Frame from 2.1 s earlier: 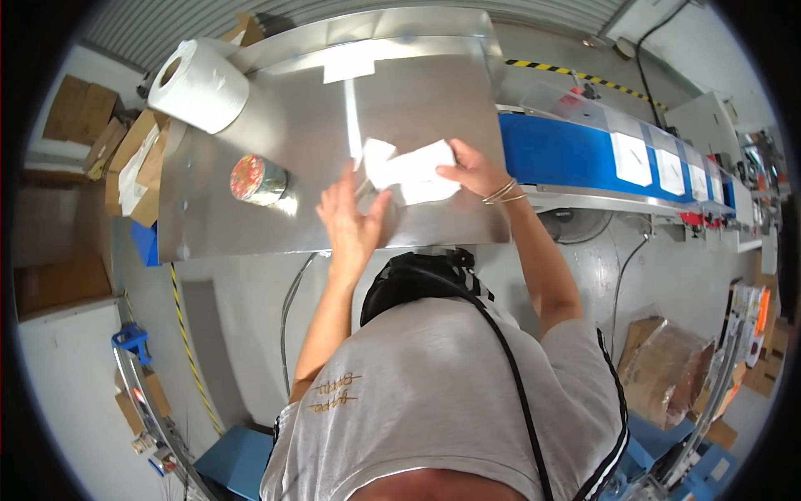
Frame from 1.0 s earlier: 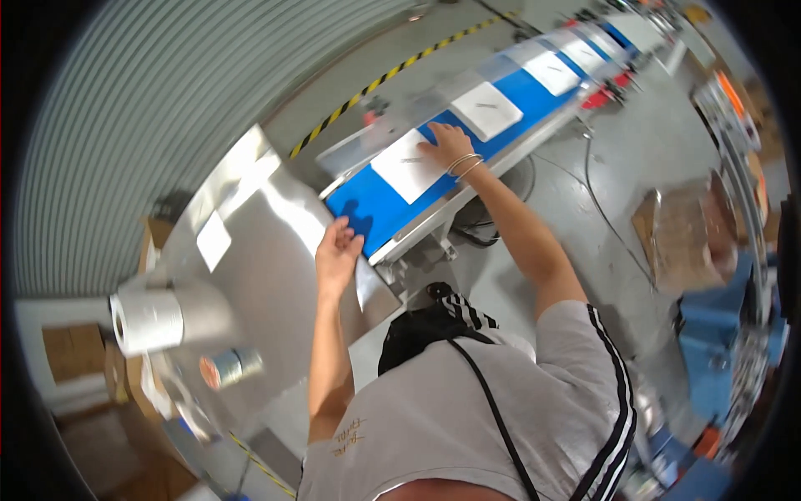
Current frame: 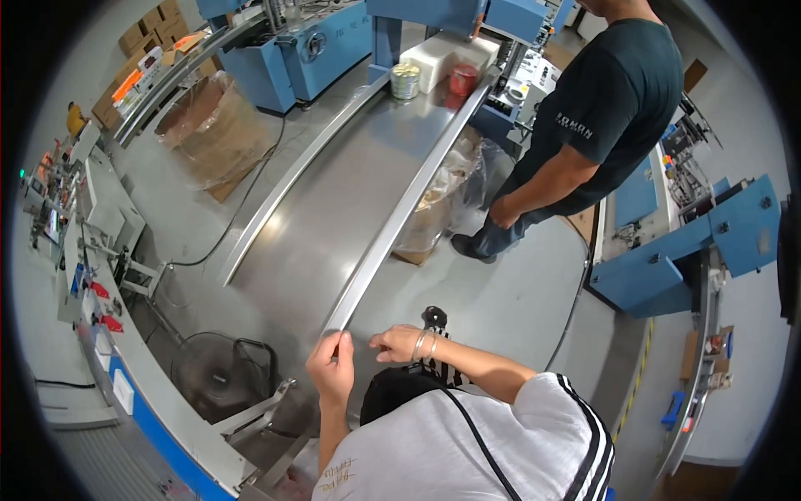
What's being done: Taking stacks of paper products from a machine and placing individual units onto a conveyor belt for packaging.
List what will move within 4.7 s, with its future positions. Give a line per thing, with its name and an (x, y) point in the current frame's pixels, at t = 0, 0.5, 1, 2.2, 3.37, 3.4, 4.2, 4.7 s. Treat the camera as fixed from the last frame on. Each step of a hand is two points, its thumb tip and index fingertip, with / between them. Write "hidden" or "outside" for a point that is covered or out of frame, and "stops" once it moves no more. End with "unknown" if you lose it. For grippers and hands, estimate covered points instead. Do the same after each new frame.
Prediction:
left hand: (342, 337)/(340, 331) (363, 254)/(359, 249) (425, 190)/(420, 184) (450, 126)/(448, 112) (454, 103)/(433, 79) (454, 104)/(434, 80) (455, 109)/(437, 90) (484, 142)/(475, 140)
right hand: (377, 359)/(375, 347) (452, 180)/(448, 162) (437, 146)/(437, 137) (466, 71)/(472, 66) (463, 75)/(470, 70) stops

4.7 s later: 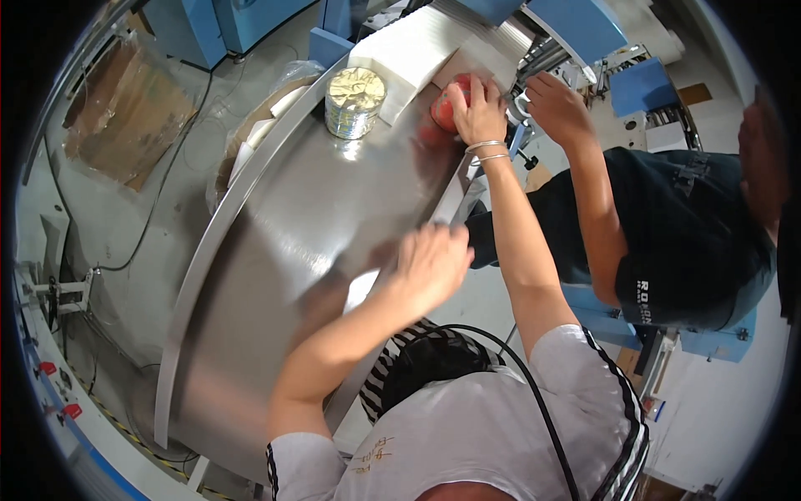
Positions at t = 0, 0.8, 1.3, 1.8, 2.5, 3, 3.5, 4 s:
left hand: (463, 251)/(450, 241) (378, 326)/(374, 309) (403, 328)/(401, 318) (391, 329)/(394, 318) (349, 239)/(337, 241) (287, 249)/(268, 263) (267, 256)/(249, 268) (269, 267)/(251, 275)
right hand: (451, 92)/(474, 78) (374, 236)/(382, 215) (386, 211)/(390, 201) (368, 216)/(376, 202) (433, 246)/(428, 230) (499, 270)/(496, 271) (503, 273)/(500, 273) (493, 286)/(488, 285)

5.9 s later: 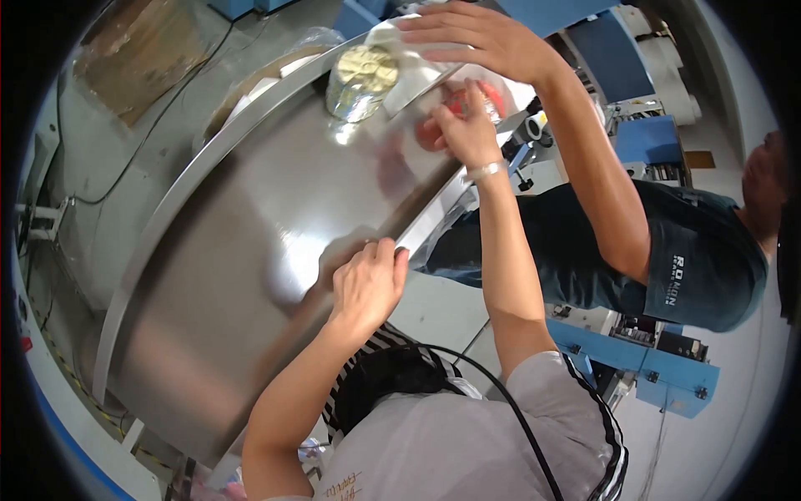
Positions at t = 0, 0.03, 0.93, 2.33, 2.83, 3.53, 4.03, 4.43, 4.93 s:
red tape roll: (471, 106) (475, 106) (484, 124) stops
gold tape roll: (362, 83) (362, 83) (362, 83) (330, 224) (340, 227) (344, 238) (340, 244) (330, 261) (330, 261)
long stack of white napkins: (416, 65) (416, 65) (416, 65) (416, 65) (416, 65) (416, 65) (416, 65) (416, 65) (303, 125)
left hand: (403, 254)/(386, 257) (405, 253)/(387, 257) (401, 265)/(384, 249) (265, 205)/(252, 198) (279, 232)/(259, 214) (296, 237)/(276, 219) (286, 232)/(279, 222) (236, 208)/(228, 196) (245, 160)/(252, 156)
right hand: (437, 112)/(461, 85) (430, 123)/(451, 92) (387, 221)/(388, 196) (342, 218)/(364, 181) (355, 219)/(371, 186) (362, 223)/(377, 191) (358, 225)/(374, 193) (376, 195)/(379, 180) (358, 57)/(385, 67)

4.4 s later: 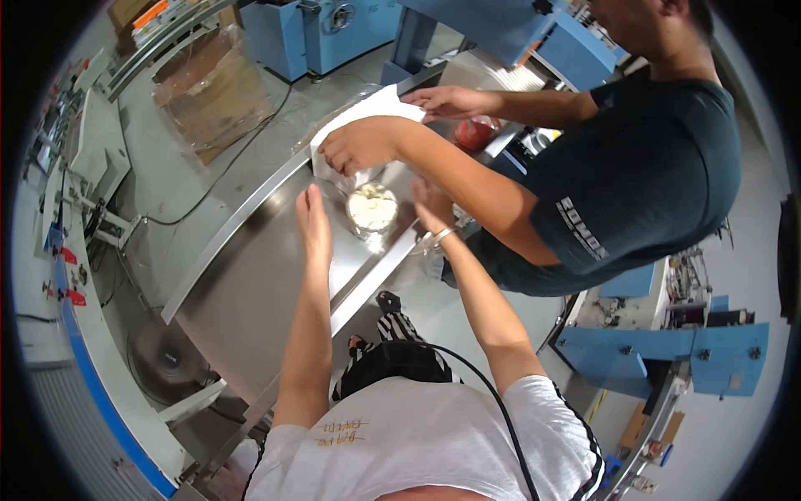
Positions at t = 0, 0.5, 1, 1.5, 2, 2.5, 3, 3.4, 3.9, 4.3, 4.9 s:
long stack of white napkins: (365, 123) (359, 144) (316, 187) (290, 202) outside outside outside outside outside outside outside
left hand: (316, 186)/(308, 189) (322, 160)/(324, 164) (273, 199)/(279, 201) (291, 216)/(259, 215) (247, 495)/outside outside outside outside outside outside outside
right hand: (407, 181)/(410, 177) (385, 98)/(405, 104) (343, 148)/(358, 152) (307, 201)/(318, 163) (236, 469)/(210, 454) outside outside outside (199, 495)/(200, 492) (204, 499)/outside (177, 489)/(180, 483)

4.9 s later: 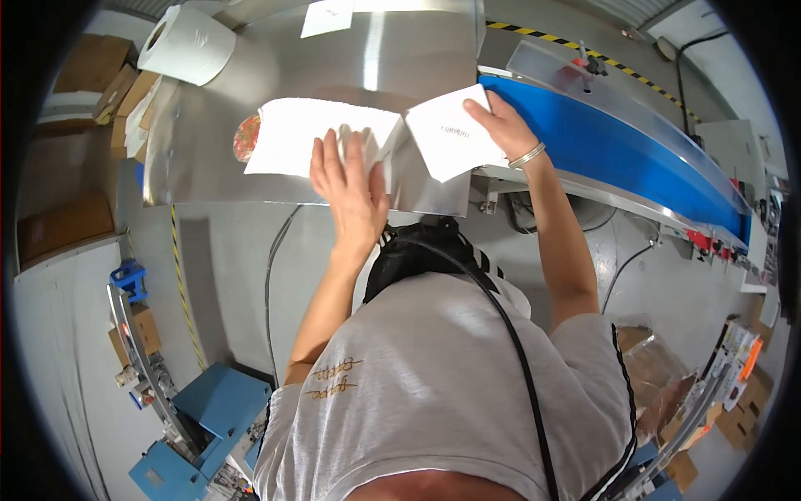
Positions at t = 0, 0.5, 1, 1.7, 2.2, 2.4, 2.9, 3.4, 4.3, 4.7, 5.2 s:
white napkin bundle: (453, 132) (715, 209) (715, 209) (715, 209) (715, 209) (715, 209) hidden hidden hidden hidden hidden
white napkin bundle: hidden (399, 144) (539, 121) (696, 192) (696, 192) (696, 192) (696, 192) (696, 192) hidden hidden hidden
white napkin bundle: hidden hidden hidden (531, 118) (627, 150) (627, 150) (627, 150) (627, 150) hidden hidden hidden
white napkin bundle: hidden hidden hidden hidden (378, 142) (492, 114) (729, 212) (729, 212) (729, 212) (729, 212) hidden
white napkin bundle: hidden hidden hidden hidden hidden hidden (294, 137) (686, 178) stops
white napkin bundle: hidden hidden hidden hidden hidden hidden hidden hidden (528, 109) (592, 130) (592, 130)
white napkin bundle: hidden hidden hidden hidden hidden hidden hidden hidden hidden (232, 147) (702, 167)
left hand: (375, 170)/(368, 139) (372, 173)/(376, 149) (361, 167)/(359, 143) (352, 164)/(350, 141) (349, 164)/(341, 138) (341, 160)/(336, 137) (351, 163)/(342, 137) (336, 162)/(334, 142) (321, 157)/(320, 136) (328, 158)/(321, 135) (313, 154)/(313, 135)
right hand: (466, 106)/(466, 109) (481, 131)/(488, 95) (553, 111)/(566, 119) (547, 115)/(565, 112) (421, 132)/(419, 117) (515, 115)/(526, 111) (387, 140)/(382, 111) (493, 113)/(504, 84) (547, 100)/(563, 111) (376, 135)/(371, 109) (512, 108)/(535, 88)

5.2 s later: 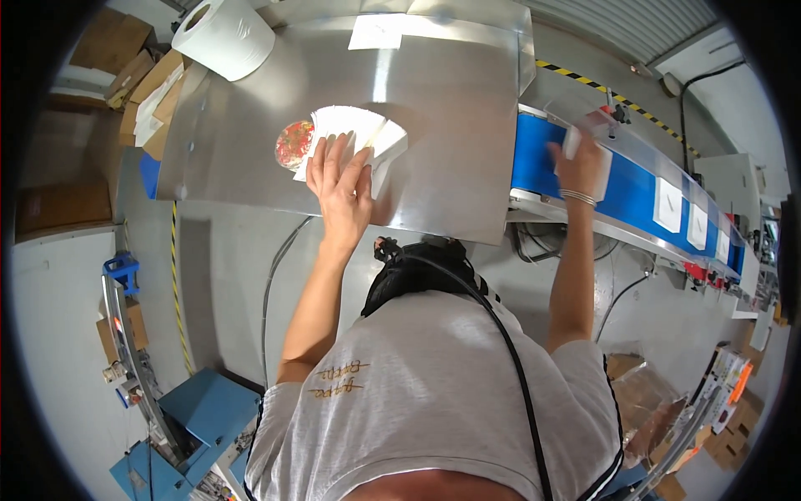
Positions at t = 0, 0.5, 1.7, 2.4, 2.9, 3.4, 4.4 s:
white napkin bundle: (389, 143) (482, 147) (699, 213) (699, 213) (699, 213) (699, 213) hidden
white napkin bundle: hidden hidden (373, 140) (560, 148) (615, 175) stops
white napkin bundle: hidden hidden hidden hidden (379, 144) (580, 162) (673, 211)
white napkin bundle: hidden hidden hidden hidden (339, 126) (449, 167) (579, 165)
left hand: (363, 171)/(367, 152) (352, 167)/(350, 142) (347, 165)/(351, 146) (338, 162)/(336, 139) (341, 159)/(325, 136) (418, 170)/(417, 153) (470, 166)/(467, 153)
right hand: (546, 147)/(569, 131) (501, 135)/(503, 137) (447, 145)/(451, 111) (554, 140)/(577, 129) (396, 141)/(390, 122) (572, 157)/(597, 141) (597, 157)/(598, 156)

